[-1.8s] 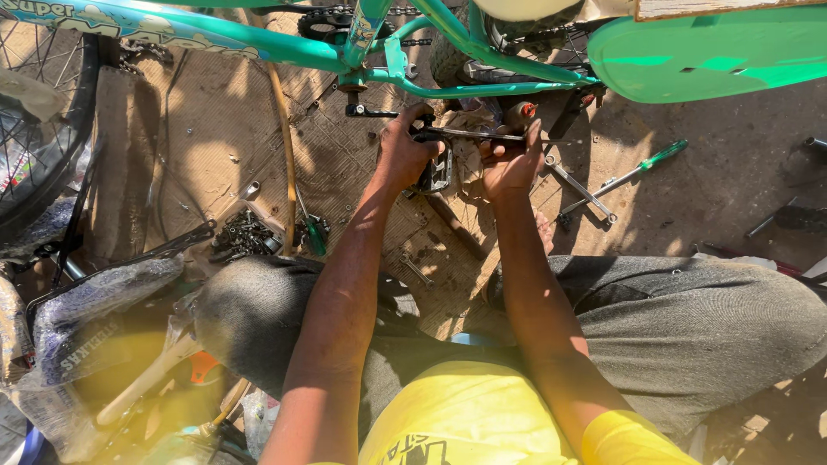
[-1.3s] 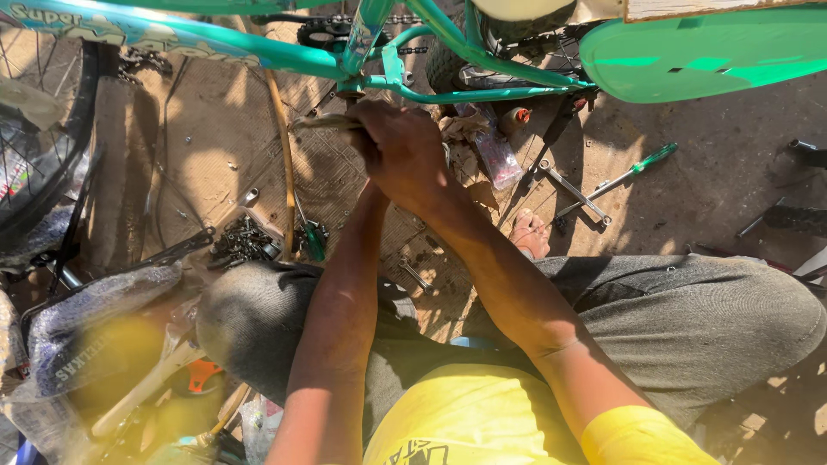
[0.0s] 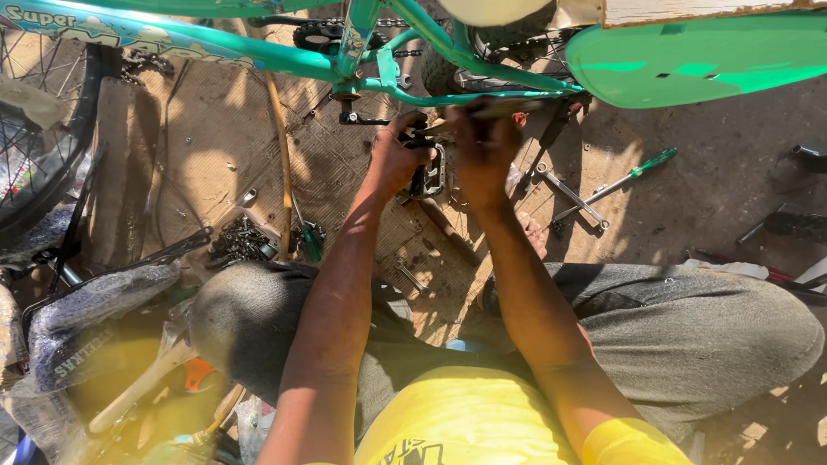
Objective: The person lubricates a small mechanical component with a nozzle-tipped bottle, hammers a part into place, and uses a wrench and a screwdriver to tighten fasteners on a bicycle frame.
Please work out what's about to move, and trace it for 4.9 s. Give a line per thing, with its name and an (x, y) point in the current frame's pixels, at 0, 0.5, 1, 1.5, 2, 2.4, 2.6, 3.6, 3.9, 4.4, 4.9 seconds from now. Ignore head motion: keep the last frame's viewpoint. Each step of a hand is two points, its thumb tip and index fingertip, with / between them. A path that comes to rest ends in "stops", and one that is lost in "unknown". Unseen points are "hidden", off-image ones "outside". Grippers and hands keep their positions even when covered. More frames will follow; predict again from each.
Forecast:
long flat steel wrench: (465, 119) (492, 120) (458, 152) (470, 139) (351, 141) (477, 144) (375, 164) (396, 145) (346, 121) (259, 191) (436, 110)
black bicycle pedal: (426, 169) (429, 169) (425, 164) (428, 163) (294, 170) (415, 169) (328, 174) (305, 155) (299, 149) (284, 176) (383, 118)
left hand: (429, 150)/(420, 115) (426, 150)/(384, 109) (434, 154)/(417, 141) (433, 154)/(415, 146) (298, 161)/(280, 162) (420, 164)/(399, 155) (339, 164)/(316, 160) (424, 155)/(406, 142) (304, 140)/(291, 142) (274, 154)/(262, 158) (400, 125)/(383, 115)
right hand: (457, 115)/(467, 113) (516, 111)/(516, 102) (494, 156)/(484, 156) (524, 135)/(515, 138) (379, 140)/(380, 125) (575, 136)/(538, 133) (398, 148)/(389, 146) (384, 152)/(386, 135) (378, 111)/(369, 105) (279, 193)/(281, 174) (520, 68)/(493, 77)

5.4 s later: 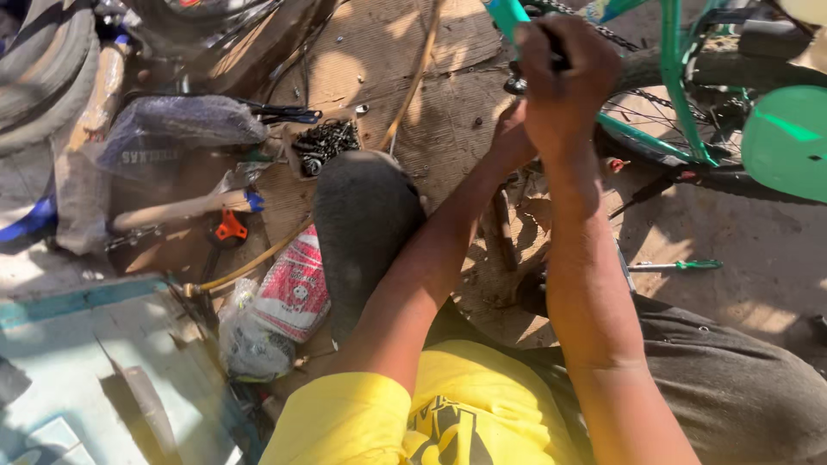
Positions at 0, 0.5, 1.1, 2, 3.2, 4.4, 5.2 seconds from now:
long flat steel wrench: (549, 54) (466, 80) (663, 97) (644, 155) (671, 118) (483, 67) (597, 100)
black bicycle pedal: (541, 111) (539, 128) (534, 141) (538, 147) (542, 139) (537, 153) (512, 130)
left hand: (561, 123)/(551, 116) (550, 119)/(546, 117) (544, 129)/(538, 127) (553, 143)/(547, 120) (551, 136)/(546, 122) (550, 151)/(539, 139) (547, 143)/(542, 128)
right hand: (526, 36)/(527, 37) (393, 54)/(397, 61) (732, 120)/(742, 112) (759, 187)/(749, 179) (786, 149)/(772, 150) (441, 40)/(454, 8) (611, 83)/(625, 69)

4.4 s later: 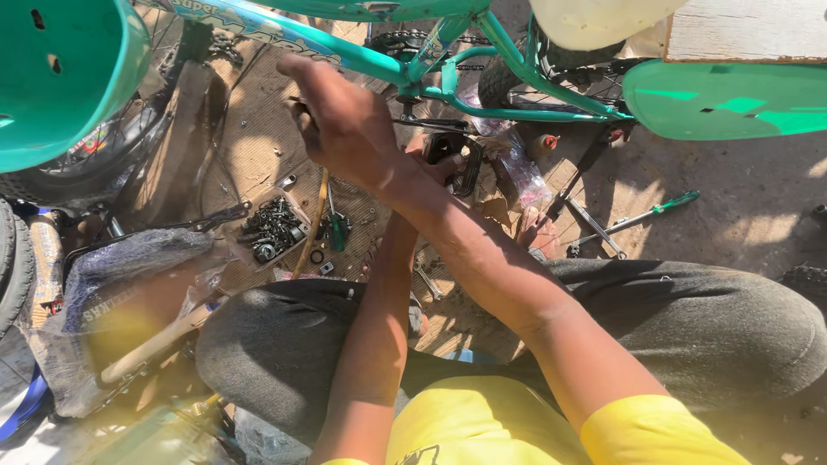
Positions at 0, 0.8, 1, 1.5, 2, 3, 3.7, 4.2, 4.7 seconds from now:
long flat steel wrench: (349, 119) (443, 133) (546, 142) (548, 138) (545, 140) (371, 139) (575, 148) (571, 138) (505, 106)
black bicycle pedal: (454, 161) (420, 149) (453, 159) (457, 159) (455, 161) (454, 157) (465, 165) (465, 162) (451, 156)
left hand: (464, 156)/(451, 147) (457, 151)/(448, 137) (458, 151)/(449, 140) (464, 152)/(457, 135) (465, 161)/(454, 138) (464, 163)/(458, 137) (472, 156)/(463, 132) stops
right hand: (298, 110)/(292, 81) (447, 114)/(455, 95) (679, 136)/(673, 128) (671, 136)/(662, 132) (677, 135)/(664, 135) (319, 147)/(345, 124) (708, 152)/(669, 142) (683, 140)/(648, 132) (484, 83)/(521, 69)

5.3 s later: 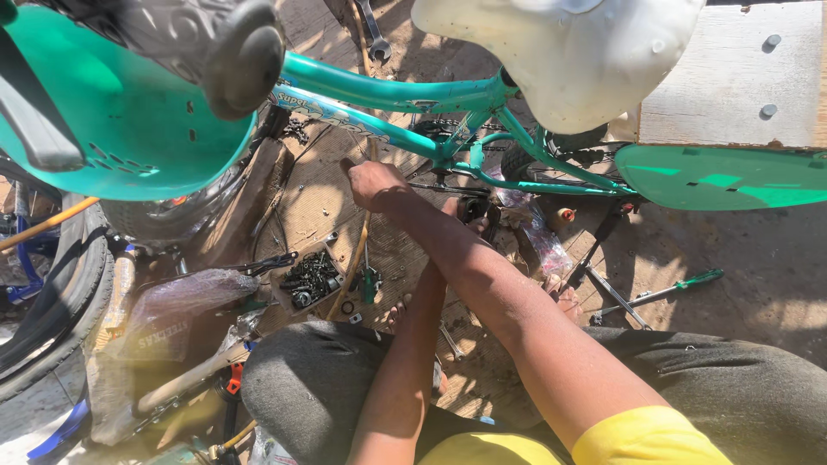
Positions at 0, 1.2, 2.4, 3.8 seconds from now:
long flat steel wrench: (416, 185) (439, 187) (442, 189) (415, 181)
left hand: (486, 219)/(480, 204) (507, 233)/(497, 225) (410, 200)/(405, 197) (385, 184)/(372, 179)
right hand: (354, 179)/(353, 173) (359, 180)/(361, 180) (474, 216)/(490, 213) (473, 213)/(489, 222)

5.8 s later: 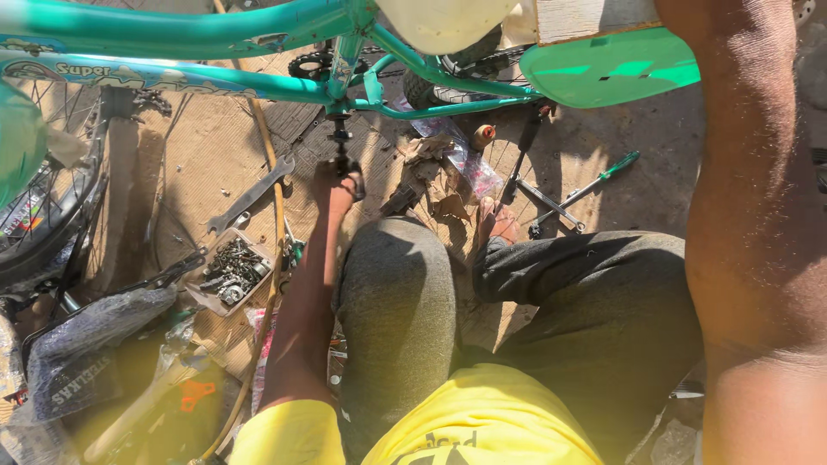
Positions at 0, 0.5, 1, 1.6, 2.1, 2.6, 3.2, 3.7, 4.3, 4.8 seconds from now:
black bicycle pedal: (344, 180) (292, 182) (293, 177) (295, 169) stops
teal child's bicycle: hidden hidden (371, 107) (335, 91) hidden hidden (359, 92) stops
stained white paper scrap: (737, 281) (737, 281) (737, 281) (737, 281) (737, 281) (737, 281) (702, 292) (656, 282) (618, 190) (618, 190)
red screwdriver: (763, 269) (763, 269) (763, 269) (763, 269) (763, 269) (763, 269) (763, 269) (763, 269) (714, 332) (568, 382)
left hand: (354, 171)/(351, 165) (305, 184)/(274, 175) (401, 156)/(381, 132) (460, 161)/(446, 146) (453, 171)/(442, 174) unknown

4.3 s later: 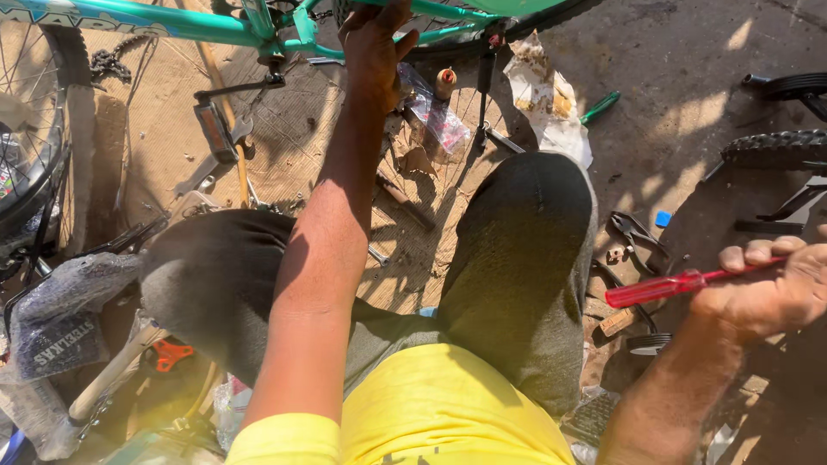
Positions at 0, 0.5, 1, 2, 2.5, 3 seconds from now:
red screwdriver: (691, 282) (483, 336) (446, 95) (448, 86) (442, 87) (435, 87)
left hand: (401, 4)/outside outside outside/(383, 8) unknown
right hand: (795, 252)/(787, 246) (469, 348)/(472, 291) (454, 150)/(466, 118) (453, 127)/(446, 85) unknown

